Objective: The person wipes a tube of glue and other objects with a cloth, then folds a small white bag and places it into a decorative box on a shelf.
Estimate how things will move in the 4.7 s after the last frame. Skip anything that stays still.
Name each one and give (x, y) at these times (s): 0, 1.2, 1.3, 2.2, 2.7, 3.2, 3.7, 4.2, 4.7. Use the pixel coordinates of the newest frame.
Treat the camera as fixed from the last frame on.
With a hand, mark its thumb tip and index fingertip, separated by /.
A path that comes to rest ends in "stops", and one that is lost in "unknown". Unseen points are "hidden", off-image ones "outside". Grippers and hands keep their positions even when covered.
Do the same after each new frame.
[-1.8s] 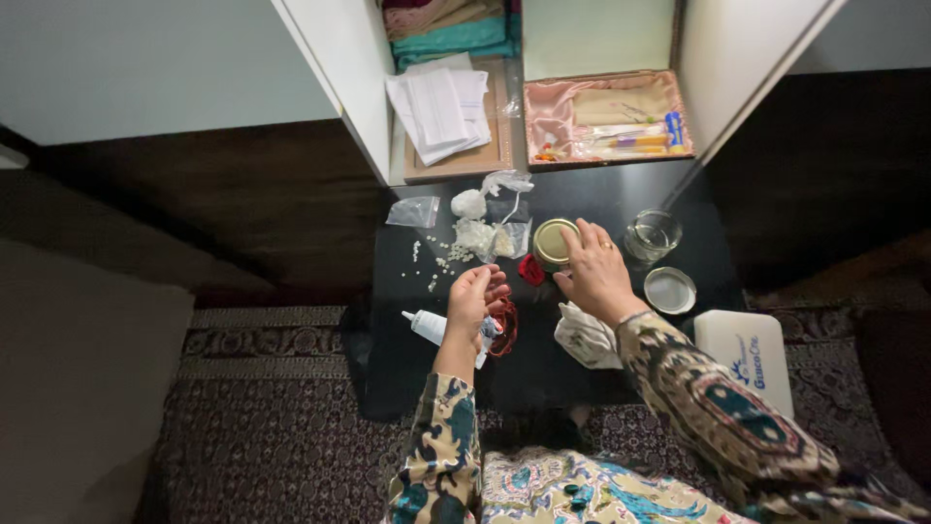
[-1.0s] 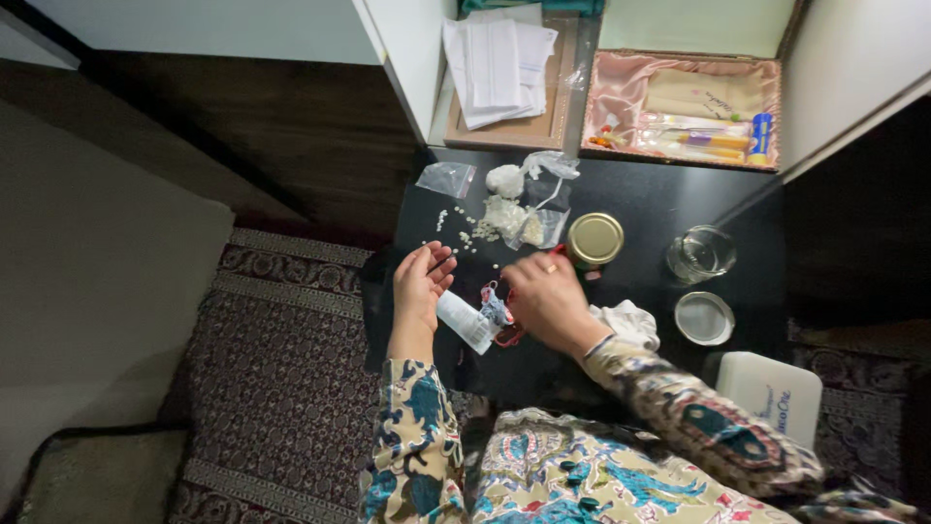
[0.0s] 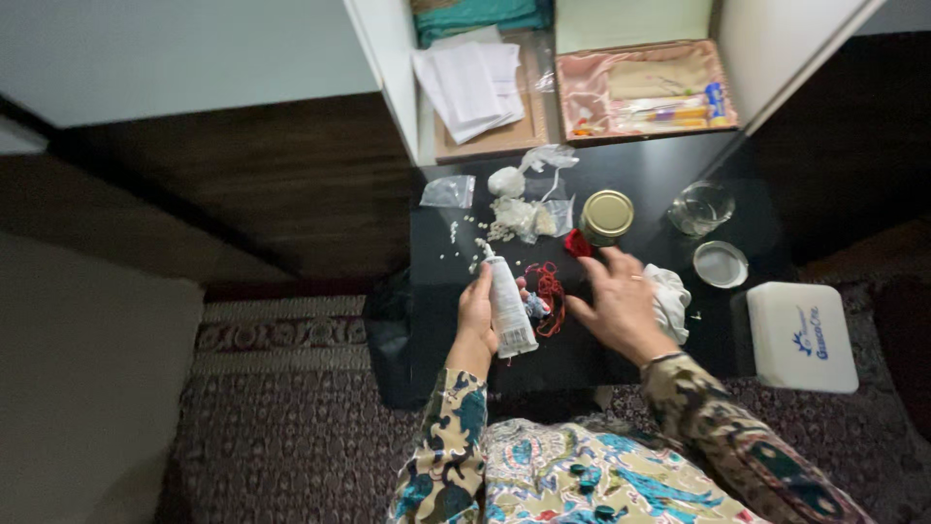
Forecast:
white B-7000 glue tube: (508, 306) (668, 237) (671, 234) (631, 231) (664, 228) (652, 246) (652, 237) stops
white cloth: (668, 301) (609, 172) (610, 169) (602, 209) (607, 178) (586, 193) (572, 210) (585, 197) (584, 198)
left hand: (483, 266)/(506, 274) (568, 195)/(606, 194) (572, 199)/(608, 195) (535, 206)/(563, 200) (546, 203)/(585, 187) (548, 206)/(573, 193) (523, 204)/(561, 181) stops
right hand: (567, 304)/(581, 260) (601, 200)/(612, 166) (602, 193)/(613, 159) (589, 229)/(586, 199) (592, 202)/(599, 177) (579, 223)/(582, 187) (571, 244)/(566, 204) (579, 231)/(579, 195) (578, 231)/(577, 197)

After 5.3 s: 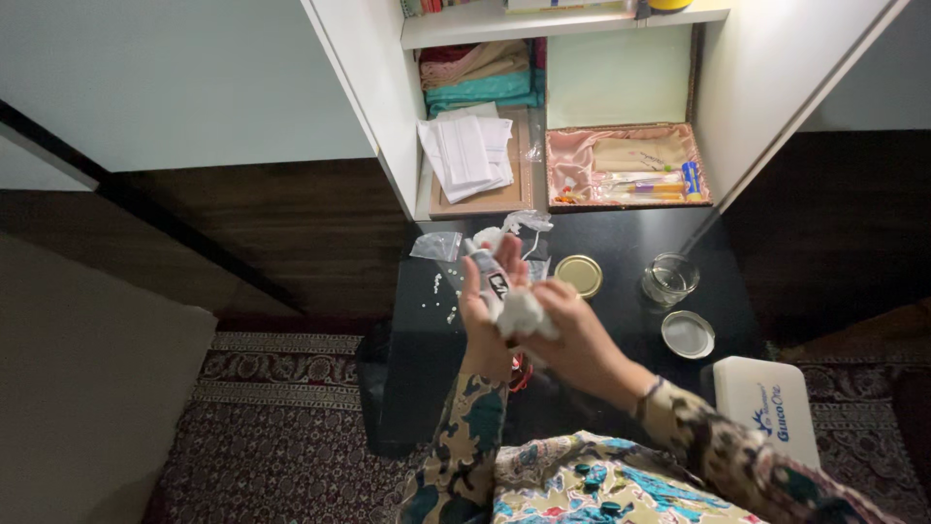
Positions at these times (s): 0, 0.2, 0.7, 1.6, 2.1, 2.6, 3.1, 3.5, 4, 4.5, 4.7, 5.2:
white B-7000 glue tube: (493, 287) (490, 293) (499, 298) (554, 325) (505, 267) (538, 253) (486, 272) (522, 340) (540, 314) (631, 249) (644, 216) (646, 170)
white cloth: (522, 314) (524, 308) (544, 289) (579, 248) (537, 285) (569, 261) (538, 307) (546, 275) (587, 352) stops
left hand: (464, 263)/(490, 250) (448, 268)/(470, 255) (460, 262)/(487, 244) (544, 271)/(572, 293) (490, 262)/(509, 263) (524, 261)/(527, 234) (454, 256)/(482, 230) (496, 297)/(535, 289) (535, 272)/(567, 284) (616, 247)/(628, 264) (616, 219)/(621, 229) (591, 173)/(593, 175)
right hand: (517, 335)/(518, 301) (516, 342)/(514, 313) (527, 301)/(522, 279) (567, 258)/(556, 249) (524, 306)/(528, 282) (548, 274)/(552, 256) (513, 327)/(520, 299) (520, 290)/(533, 276) (578, 279)/(584, 269) (650, 196)/(630, 211) (692, 163)/(661, 176) (709, 148)/(700, 149)

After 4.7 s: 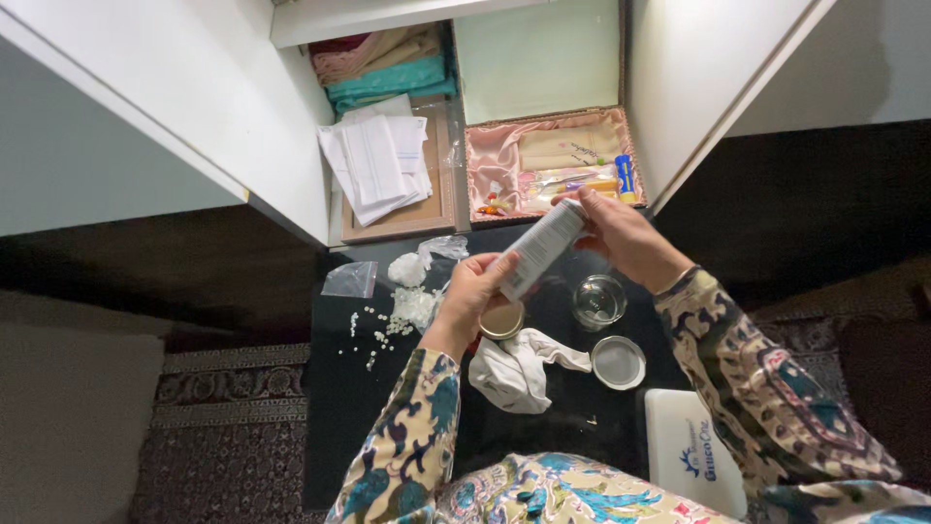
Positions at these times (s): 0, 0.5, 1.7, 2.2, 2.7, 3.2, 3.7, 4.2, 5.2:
white B-7000 glue tube: (541, 249) (553, 191) (553, 135) (554, 135) (557, 145) (550, 154) (547, 160) (535, 169) (535, 169)
left hand: (511, 255)/(522, 262) (498, 195)/(503, 194) (476, 176)/(490, 181) (472, 177)/(486, 179) (459, 196)/(471, 197) (456, 206)/(471, 205) (457, 209)/(469, 207) (466, 207)/(480, 204) (399, 268)/(411, 265)
right hand: (583, 192)/(557, 204) (613, 166)/(606, 165) (598, 130)/(599, 120) (591, 145)/(591, 118) (585, 159)/(588, 128) (581, 162)/(582, 151) (581, 168)/(581, 159) (541, 177)/(542, 169) (474, 277)/(471, 263)

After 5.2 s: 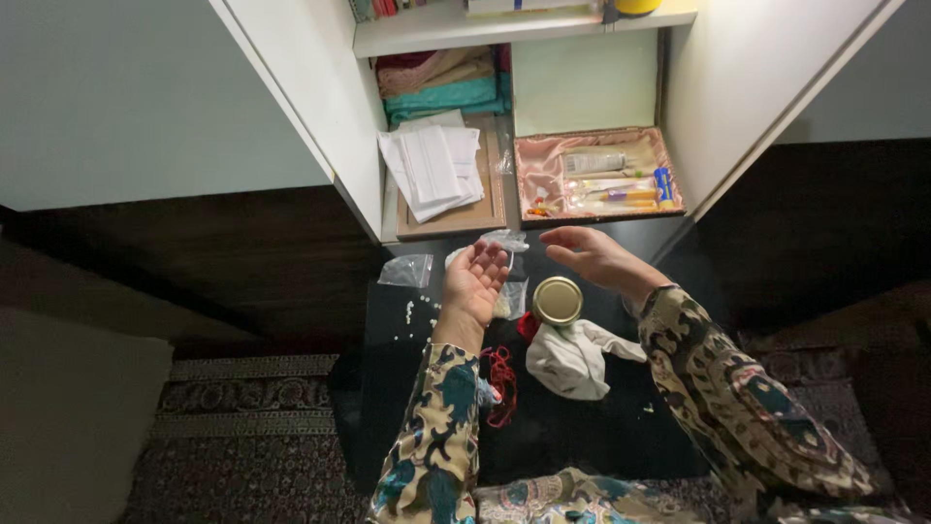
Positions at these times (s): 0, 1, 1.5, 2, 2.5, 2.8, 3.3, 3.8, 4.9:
white cloth: (570, 360) (551, 359) (545, 344) (601, 333) (646, 364) stops
left hand: (470, 246)/(480, 244) (416, 289)/(428, 284) (412, 286)/(423, 281) (403, 299)/(414, 295) (440, 293)/(451, 289) (433, 301)/(443, 298) (446, 323)/(447, 326) (470, 346)/(463, 340) (480, 330)/(475, 330)
right hand: (550, 251)/(543, 240) (544, 360)/(560, 344) (545, 347)/(545, 331) (596, 334)/(599, 309) (570, 354)/(573, 346) (551, 356)/(556, 348) (548, 331)/(544, 330) (523, 368)/(526, 358) (531, 325)/(537, 322)

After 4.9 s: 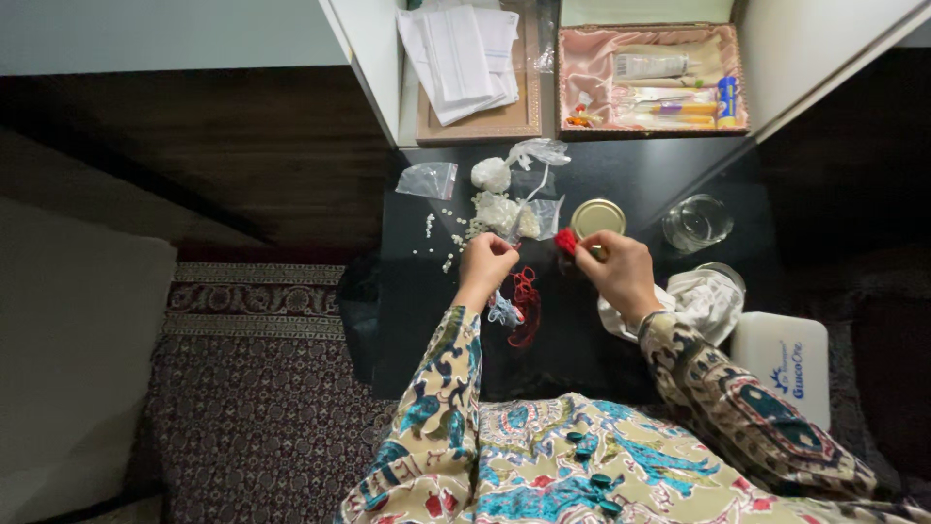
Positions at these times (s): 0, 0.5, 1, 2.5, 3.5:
small bright red thread bundle: (567, 242) (571, 334) stops
left hand: (514, 254)/(508, 252) (546, 250)/(546, 251) (559, 252)/(549, 252) (596, 151)/(597, 162) (473, 180)/(467, 182)
right hand: (578, 252)/(584, 249) (594, 296)/(597, 287) (599, 267)/(594, 275) (621, 46)/(595, 91) (567, 180)/(564, 177)

